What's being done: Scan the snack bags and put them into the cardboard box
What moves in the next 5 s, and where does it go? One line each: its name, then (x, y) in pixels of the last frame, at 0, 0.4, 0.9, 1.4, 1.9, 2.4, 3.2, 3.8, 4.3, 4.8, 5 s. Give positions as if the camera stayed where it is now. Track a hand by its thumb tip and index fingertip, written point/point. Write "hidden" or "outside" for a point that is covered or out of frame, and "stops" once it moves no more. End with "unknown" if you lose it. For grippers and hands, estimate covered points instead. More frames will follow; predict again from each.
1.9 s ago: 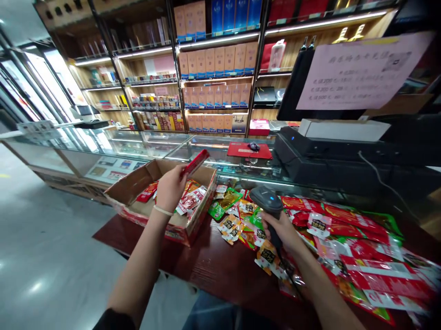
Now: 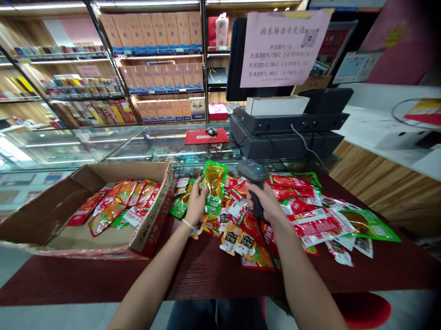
handheld barcode scanner: (254, 175) (241, 180) (237, 181) (238, 182) (227, 191) (233, 187) (229, 189) (240, 182) (231, 188) (228, 187) (226, 189)
green-edged snack pouch: (214, 186) (199, 190) (198, 193) (197, 192) (199, 188) (197, 182) (137, 199) (116, 222) stops
small orange snack packet: (195, 219) (195, 219) (195, 219) (195, 219) (195, 219) (195, 219) (195, 219) (198, 219) (200, 218) (196, 203) (194, 197)
left hand: (206, 187)/(201, 177) (195, 193)/(192, 187) (187, 189)/(210, 190) (200, 194)/(199, 191) (202, 196)/(201, 191) (199, 190)/(199, 184) (134, 190)/(139, 185) (204, 203)/(204, 201) (201, 224)/(199, 213) (191, 197)/(191, 193) (192, 200)/(191, 191)
right hand: (246, 183)/(249, 188) (234, 189)/(239, 193) (231, 190)/(236, 198) (231, 191)/(238, 196) (221, 203)/(227, 202) (226, 196)/(233, 201) (221, 198)/(228, 204) (234, 193)/(241, 196) (227, 197)/(235, 202) (224, 197)/(231, 200) (221, 200)/(228, 199)

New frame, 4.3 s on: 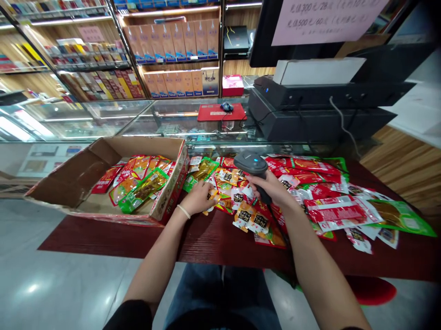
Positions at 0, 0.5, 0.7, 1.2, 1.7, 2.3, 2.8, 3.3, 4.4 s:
handheld barcode scanner: (252, 167) (249, 166) (247, 168) (239, 179) (249, 165) (236, 166) (234, 170) (250, 165) (238, 174)
small orange snack packet: (213, 196) (209, 181) (207, 175) (204, 172) (209, 171) (139, 153) (142, 168) (145, 182) (145, 182)
small orange snack packet: (209, 203) (209, 203) (209, 203) (209, 203) (209, 203) (209, 203) (209, 203) (210, 203) (204, 176)
left hand: (215, 201)/(213, 191) (206, 174)/(206, 171) (208, 177)/(206, 169) (206, 175)/(202, 164) (210, 172)/(207, 164) (138, 164)/(135, 147) (149, 164)/(153, 155) (220, 193)/(221, 190) (205, 176)/(200, 169)
right hand: (247, 176)/(254, 182) (243, 176)/(251, 179) (240, 178)/(247, 179) (235, 192)/(234, 181) (243, 176)/(250, 181) (227, 177)/(234, 185) (227, 180)/(231, 182) (243, 175)/(244, 177) (234, 186)/(236, 179)

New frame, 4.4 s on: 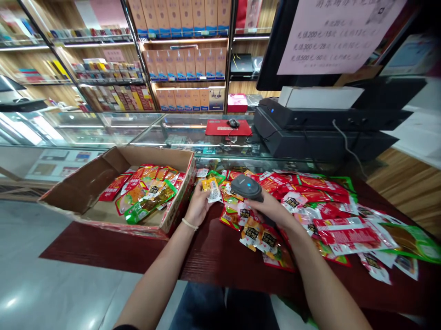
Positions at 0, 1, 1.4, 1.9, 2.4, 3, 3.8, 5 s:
handheld barcode scanner: (247, 190) (253, 187) (245, 184) (247, 182) (266, 179) stops
small orange snack packet: (212, 190) (217, 184) (145, 189) stops
small pink snack packet: (202, 172) (202, 172) (202, 172) (202, 172) hidden hidden (214, 179) (219, 180)
left hand: (214, 189)/(209, 182) (220, 188)/(217, 174) (144, 174)/(149, 155) (153, 171)/(157, 163) (215, 177)/(218, 170) (219, 184)/(215, 181) (213, 186)/(215, 178) (222, 188)/(217, 174)
right hand: (244, 202)/(245, 195) (246, 197)/(254, 205) (238, 195)/(244, 204) (241, 192)/(246, 196) (258, 188)/(262, 195) stops

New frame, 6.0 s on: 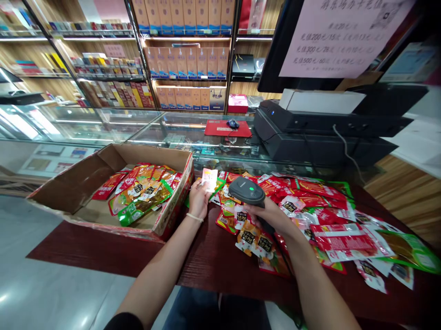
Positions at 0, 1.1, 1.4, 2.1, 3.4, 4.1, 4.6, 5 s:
handheld barcode scanner: (248, 193) (242, 188) (244, 188) (261, 183) (259, 183) (245, 193) (247, 193) (258, 186)
small pink snack packet: (209, 180) (147, 177) (152, 179) (164, 183) stops
small orange snack packet: hidden (192, 188) (192, 188) (202, 182) (214, 185) (209, 182) (211, 181) (218, 173)
left hand: (208, 182)/(203, 180) (150, 179)/(149, 170) (169, 177)/(170, 168) (213, 192)/(209, 182) (213, 185)/(214, 177) (209, 182)/(204, 179) (209, 182)/(205, 179) (215, 175)/(212, 172)
right hand: (243, 206)/(248, 207) (234, 200)/(240, 208) (237, 198)/(244, 205) (253, 192)/(259, 203) (252, 192)/(257, 204) (240, 208)/(243, 204) (243, 207)/(249, 206) (250, 196)/(254, 203)

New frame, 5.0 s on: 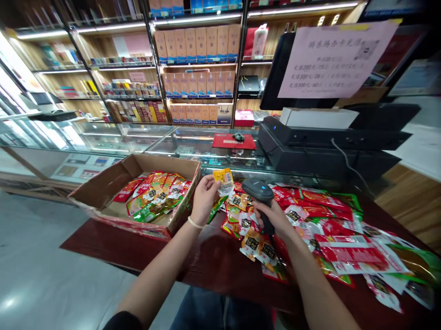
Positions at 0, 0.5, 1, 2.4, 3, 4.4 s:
handheld barcode scanner: (259, 193) (256, 195) (262, 192) (269, 190) (256, 197) (278, 190)
small orange snack packet: (224, 181) (161, 180) hidden hidden hidden hidden
green-edged snack pouch: (217, 205) (217, 205) (217, 205) (222, 187) (226, 191) (161, 202)
left hand: (221, 182)/(219, 180) (163, 180)/(163, 170) (189, 174)/(194, 167) (221, 189)/(220, 185) (222, 192)/(222, 190) (177, 179)/(179, 173)
right hand: (252, 202)/(257, 209) (248, 203)/(254, 212) (256, 201)/(259, 204) (261, 197)/(266, 206) (252, 209)/(256, 211) (271, 197)/(275, 205)

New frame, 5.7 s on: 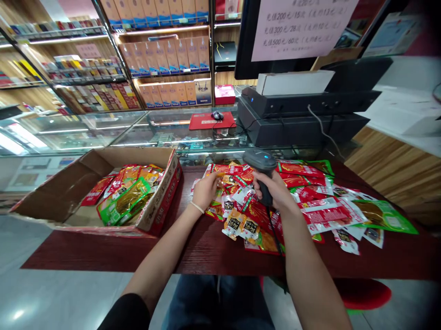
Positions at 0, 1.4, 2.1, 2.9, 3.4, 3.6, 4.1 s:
handheld barcode scanner: (261, 165) (230, 180) (230, 179) (244, 170) (244, 169) (242, 170) (233, 178)
small orange snack packet: (223, 181) (195, 181) (85, 181) hidden hidden hidden hidden
small pink snack packet: (195, 188) (195, 188) (195, 188) (195, 188) (202, 188) (201, 185) (198, 179)
left hand: (218, 181)/(221, 175) (194, 179)/(194, 177) (84, 179)/(80, 164) (205, 183)/(205, 175) (200, 192)/(200, 185) (195, 186)/(198, 181) (200, 181)/(200, 179)
right hand: (253, 173)/(258, 179) (223, 190)/(231, 194) (222, 189)/(231, 199) (237, 180)/(243, 183) (237, 179)/(245, 184) (235, 180)/(244, 184) (230, 189)/(231, 183)

